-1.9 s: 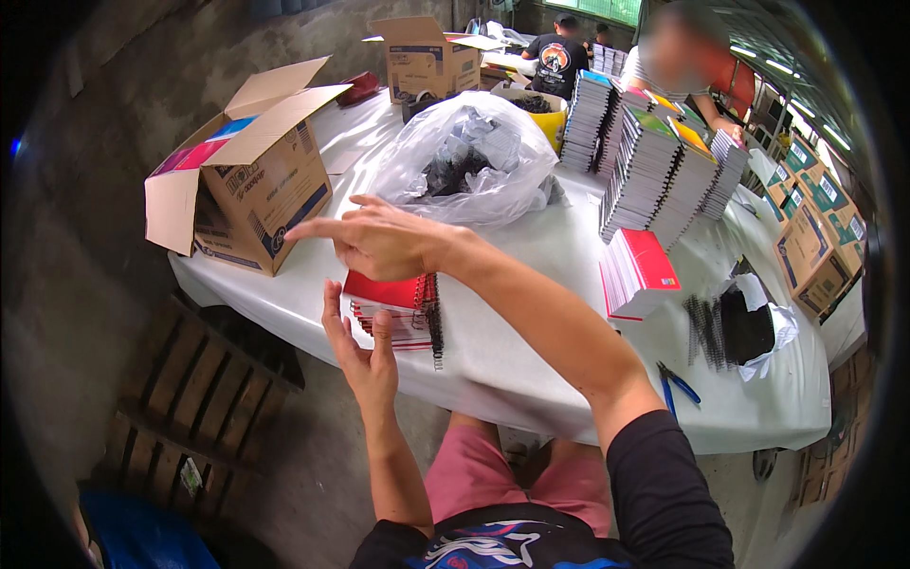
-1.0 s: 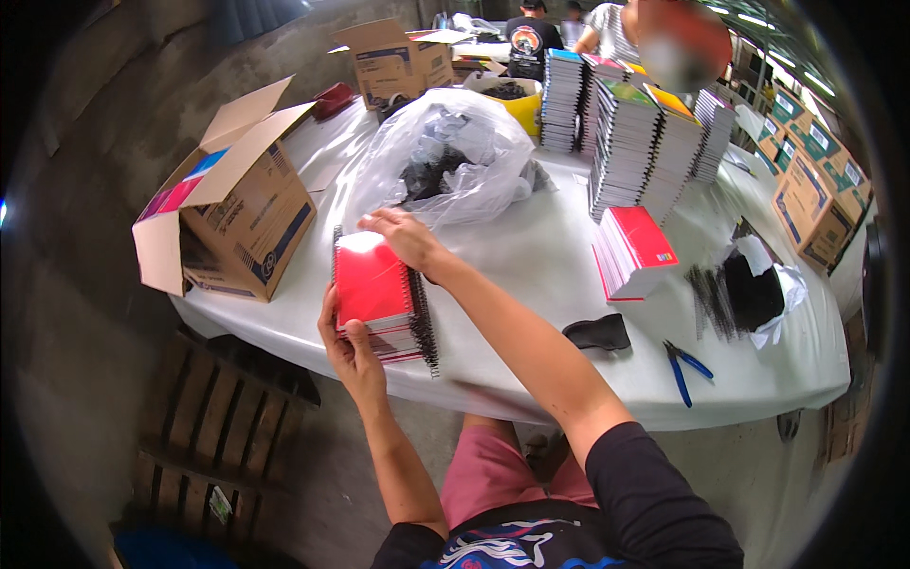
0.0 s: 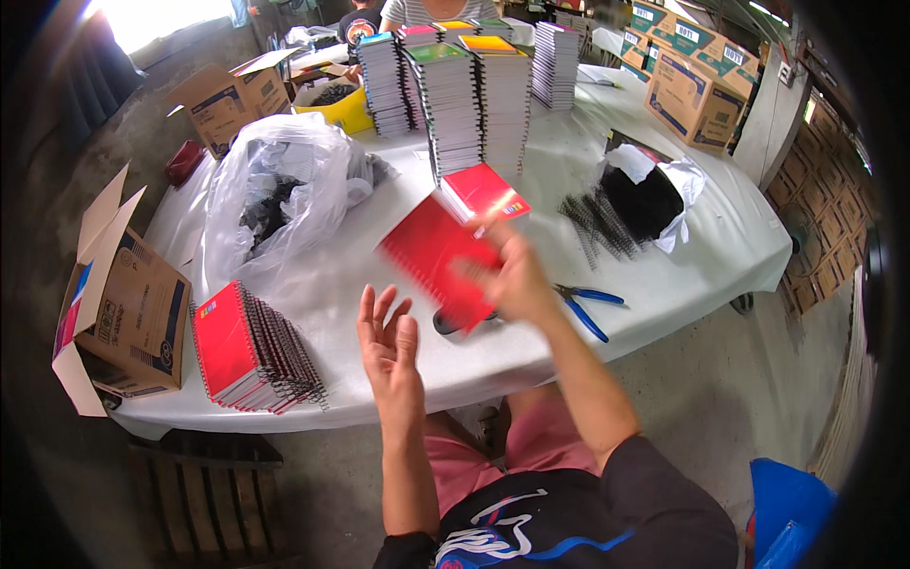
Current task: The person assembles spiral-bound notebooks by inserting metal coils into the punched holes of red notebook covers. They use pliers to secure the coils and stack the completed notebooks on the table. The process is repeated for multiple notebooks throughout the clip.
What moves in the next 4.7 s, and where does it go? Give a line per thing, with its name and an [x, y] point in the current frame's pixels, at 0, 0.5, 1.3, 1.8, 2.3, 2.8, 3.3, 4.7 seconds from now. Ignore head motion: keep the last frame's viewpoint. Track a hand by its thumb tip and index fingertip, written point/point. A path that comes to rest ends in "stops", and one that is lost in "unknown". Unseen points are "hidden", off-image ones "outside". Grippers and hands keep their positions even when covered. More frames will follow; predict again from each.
red notebook: [444, 260] [429, 344] [436, 342] [432, 342] [430, 346] [430, 346] [429, 344] [446, 351]
black metal coil: hidden hidden [607, 202] [597, 213] [522, 317] [523, 333] [531, 337] [517, 356]
black rubber pad: [452, 321] [452, 321] [452, 321] [452, 321] [452, 321] [452, 321] [452, 321] [474, 346]
left hand: [404, 320]/[371, 293] [411, 347]/[420, 336] [483, 334]/[453, 334] [481, 337]/[456, 333] [480, 339]/[452, 339] [482, 341]/[452, 335] [484, 349]/[446, 332] [483, 350]/[426, 325]
right hand: [454, 257]/[466, 219] [500, 296]/[492, 281] [613, 188]/[608, 181] [597, 207]/[589, 191] [506, 326]/[496, 313] [502, 330]/[489, 330] [499, 322]/[486, 309] [494, 322]/[473, 318]

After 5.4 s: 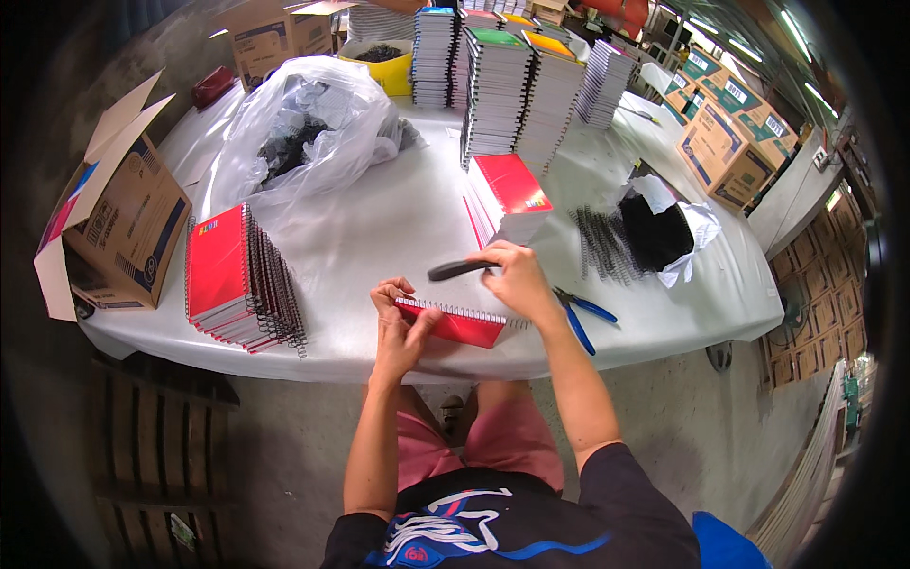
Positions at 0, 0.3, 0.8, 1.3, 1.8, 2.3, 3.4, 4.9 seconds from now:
red notebook: [449, 323] [445, 318] [441, 296] [433, 282] [401, 284] [238, 229] [216, 260] [210, 261]
red notebook: [512, 184] [512, 184] [512, 184] [512, 184] [512, 184] [512, 184] [512, 184] [421, 334]
black metal coil: [471, 313] [448, 300] [450, 282] [449, 273] [405, 249] [209, 205] [186, 270] hidden
black rubber pad: [462, 269] [485, 280] stops
blue-handled pliers: [579, 312] [574, 310] [494, 339] [484, 378] [585, 309] stops
left hand: [445, 315]/[399, 295] [421, 307]/[374, 279] [437, 312]/[355, 282] [428, 313]/[371, 299] [334, 300]/[288, 277] [190, 337]/[151, 327] [173, 328]/[169, 283] [463, 337]/[429, 319]
right hand: [482, 279]/[475, 260] [566, 322]/[585, 289] [477, 367]/[472, 326] [493, 363]/[454, 352] [548, 309]/[559, 281] [264, 187]/[276, 149] [244, 182]/[254, 174] [588, 234]/[594, 220]

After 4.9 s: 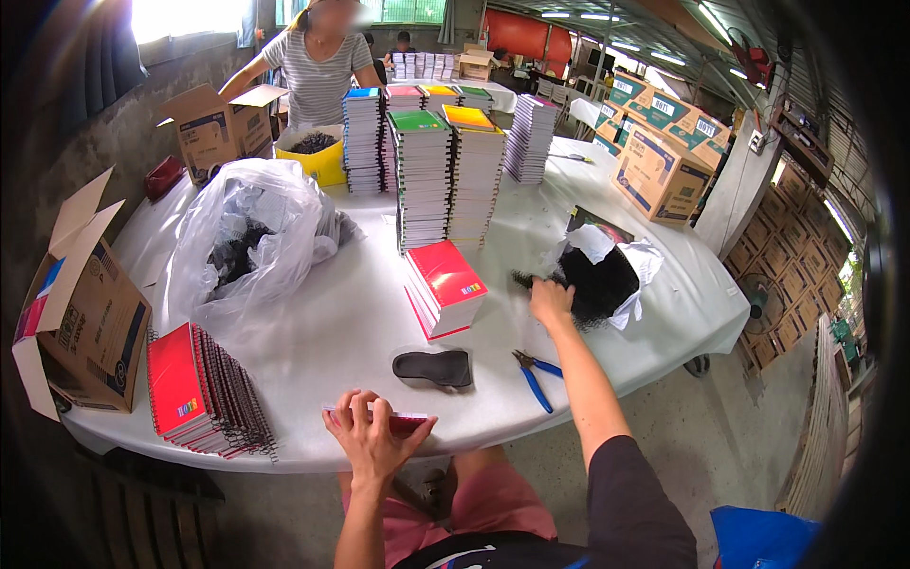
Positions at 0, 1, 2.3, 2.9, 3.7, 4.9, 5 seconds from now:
red notebook: [384, 422] [384, 412] [384, 405] [395, 408] [406, 405] [396, 409] [408, 410]
black metal coil: [542, 290] [451, 397] [456, 406] [467, 421] [463, 407] [455, 424] [449, 417]
black rubber pad: [432, 368] [432, 368] [432, 368] [450, 403] [423, 378] [411, 406] [403, 381]
left hand: [424, 422]/[387, 411] [425, 412]/[398, 408] [426, 414]/[391, 405] [426, 419]/[386, 408] [425, 416]/[380, 405] [420, 420]/[353, 385] [420, 420]/[353, 385]
right hand: [534, 294]/[538, 279] [437, 406]/[427, 391] [440, 405]/[426, 397] [452, 385]/[442, 376] [437, 382]/[421, 381] [414, 386]/[399, 382] [409, 388]/[394, 384]

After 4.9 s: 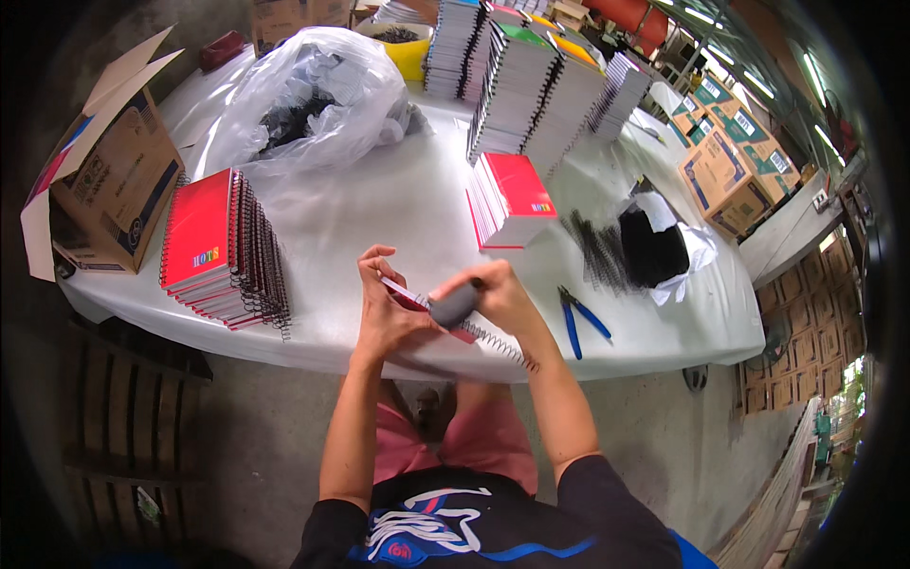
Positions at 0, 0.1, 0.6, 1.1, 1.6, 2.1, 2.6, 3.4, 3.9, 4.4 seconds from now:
red notebook: [424, 309] [437, 312] [429, 308] [437, 310] [429, 301] [434, 288] [415, 269] [426, 278] [238, 164] [201, 245]
black metal coil: [488, 337] [484, 328] [476, 325] [456, 315] [431, 281] [445, 279] [435, 260] [428, 242] [201, 158] [163, 252]
black rubber pad: [456, 303] [455, 273] [444, 287] [426, 279] [476, 273] [476, 273] [476, 273] hidden hidden hidden
blue-handled pliers: [577, 314] [577, 314] [577, 314] [577, 314] [577, 314] [498, 340] [475, 350] [584, 320] stops
left hand: [454, 324]/[391, 270] [454, 324]/[392, 270] [452, 320]/[393, 265] [452, 327]/[394, 266] [407, 282]/[384, 259] [433, 301]/[419, 286] [425, 303]/[415, 300] [352, 292]/[326, 255] [171, 301]/[142, 278] [190, 289]/[162, 264]
right hand: [457, 286]/[443, 277] [451, 287]/[437, 278] [442, 283]/[424, 276] [430, 278]/[422, 265] [539, 309]/[552, 269] [492, 350]/[498, 313] [460, 356]/[453, 327] [479, 305]/[490, 256] [281, 99]/[282, 80] [163, 199]/[121, 193]

